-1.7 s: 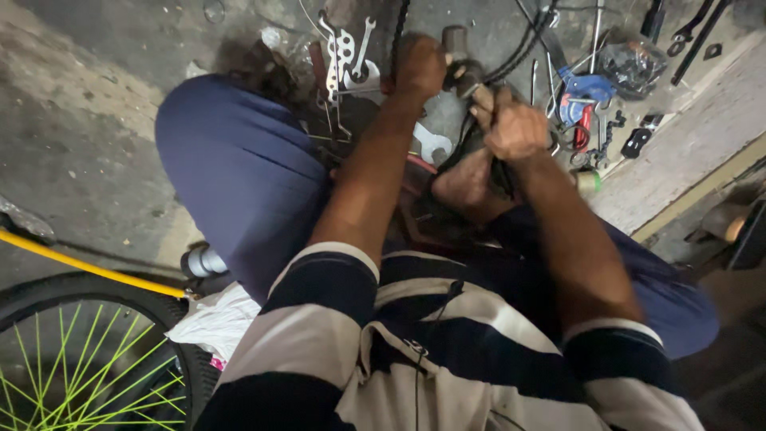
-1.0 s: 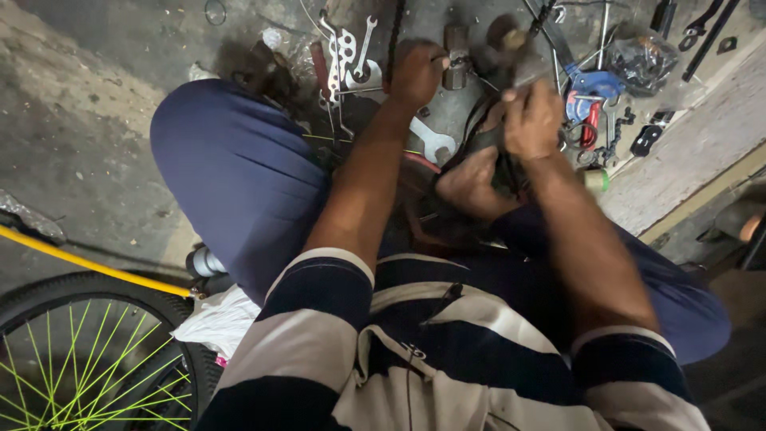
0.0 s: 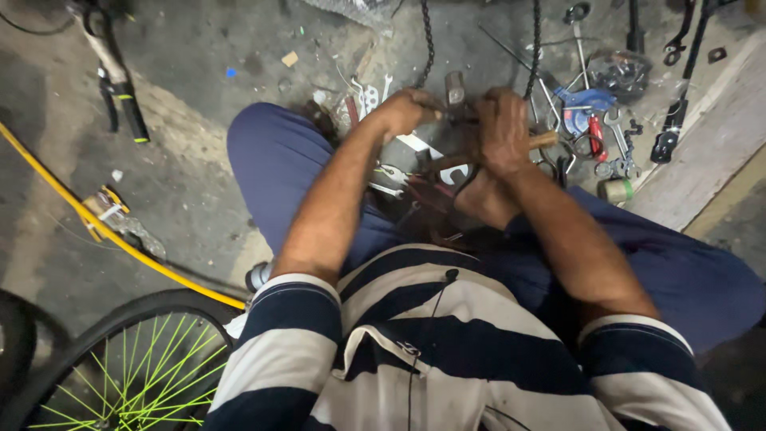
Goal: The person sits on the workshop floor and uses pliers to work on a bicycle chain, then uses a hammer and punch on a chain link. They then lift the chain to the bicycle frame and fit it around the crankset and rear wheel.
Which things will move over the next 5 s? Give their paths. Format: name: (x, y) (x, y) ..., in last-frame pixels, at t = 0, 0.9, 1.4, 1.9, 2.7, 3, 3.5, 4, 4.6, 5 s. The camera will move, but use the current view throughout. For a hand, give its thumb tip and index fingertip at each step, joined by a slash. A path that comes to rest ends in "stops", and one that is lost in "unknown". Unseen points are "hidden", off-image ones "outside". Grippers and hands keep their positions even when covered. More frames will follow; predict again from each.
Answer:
bicycle chain: (457, 115) (515, 91) (509, 114) (481, 132) (459, 105) (462, 104) (471, 108) (475, 111) (473, 109) (460, 100)
left hand: (441, 117)/(446, 110) (502, 111)/(509, 80) (495, 129)/(497, 105) (457, 148)/(458, 128) (454, 100)/(453, 88) stops
right hand: (468, 129)/(471, 109) (534, 116)/(539, 91) (527, 134)/(529, 112) (505, 143)/(507, 128) (465, 108)/(466, 93) (463, 102)/(469, 93) (425, 134)/(422, 122) (395, 107)/(396, 80) (439, 120)/(434, 108) (458, 92)/(461, 79)

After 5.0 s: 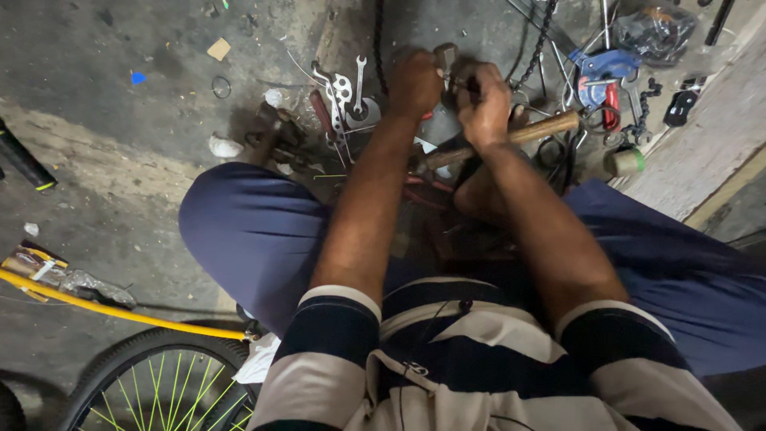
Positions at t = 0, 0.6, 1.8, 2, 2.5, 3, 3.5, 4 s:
wooden-handled hammer: (497, 140) (497, 140) (521, 149) (520, 123) (519, 113) (534, 80) (509, 148) (540, 143)
bicycle chain: (455, 80) (455, 81) (472, 84) (462, 79) (462, 78) (471, 84) (478, 87) hidden
left hand: (444, 67)/(442, 55) (440, 68)/(440, 52) (445, 60)/(441, 47) (446, 62)/(442, 53) (446, 61)/(440, 47) (438, 65)/(439, 58) (446, 84)/(452, 68) (436, 105)/(420, 89)
right hand: (458, 80)/(461, 64) (452, 77)/(461, 46) (491, 154)/(487, 126) (495, 118)/(518, 101) (504, 114)/(525, 104) (517, 88)/(529, 74) (472, 149)/(494, 123) (458, 144)/(449, 121)

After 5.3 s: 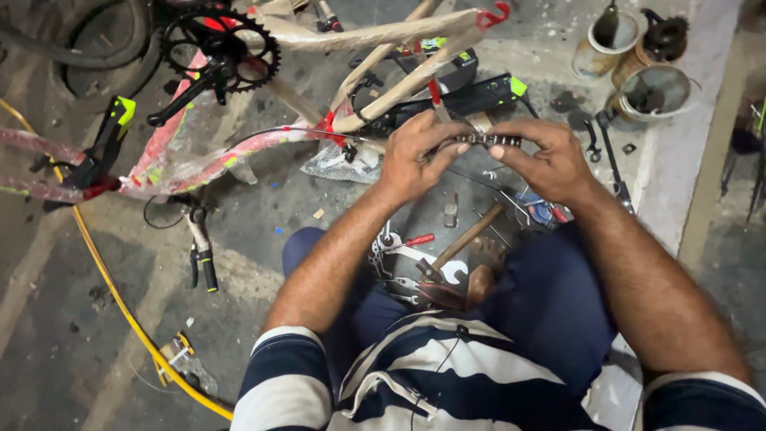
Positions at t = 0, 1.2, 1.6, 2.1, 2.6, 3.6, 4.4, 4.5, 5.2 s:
bicycle chain: (481, 139) (458, 75) (450, 86) (453, 92) (453, 133) (311, 82) (340, 81) (350, 78) (382, 72)
pink and cream bicycle frame: (305, 126) (305, 126) (305, 126) (305, 126) (325, 144) (301, 149) stops
black crankset with chainring: (221, 54) (221, 54) (221, 54) (221, 54) (221, 54) (221, 54) (221, 54) (221, 54) (248, 117)
left hand: (464, 152)/(464, 128) (385, 125)/(374, 111) (391, 153)/(381, 139) (386, 157)/(376, 142) (358, 155)/(346, 138) (160, 117)/(146, 102) (193, 123)/(184, 106) (191, 126)/(181, 109) (201, 140)/(195, 125)
right hand: (496, 153)/(495, 131) (541, 10)/(541, 2) outside (507, 3)/(497, 6) (574, 121)/(562, 111) (441, 65)/(448, 54) (506, 78)/(509, 69) (528, 68)/(523, 64) (541, 72)/(536, 63)

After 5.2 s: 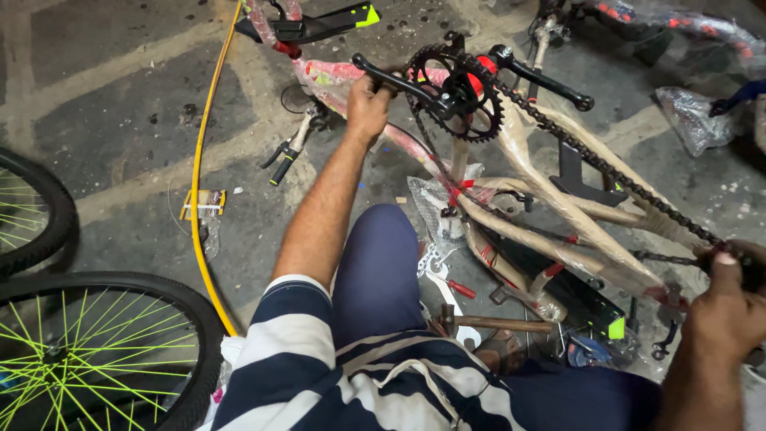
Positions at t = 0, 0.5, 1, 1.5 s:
bicycle chain: (580, 150) (576, 162) (575, 172) (565, 179)
left hand: (402, 80)/(407, 66) (409, 102)/(407, 97) (447, 47)/(442, 42) (451, 36)/(434, 43)
right hand: (721, 262)/(725, 253) (735, 291)/(727, 281) (710, 303)/(723, 295) (693, 305)/(698, 301)

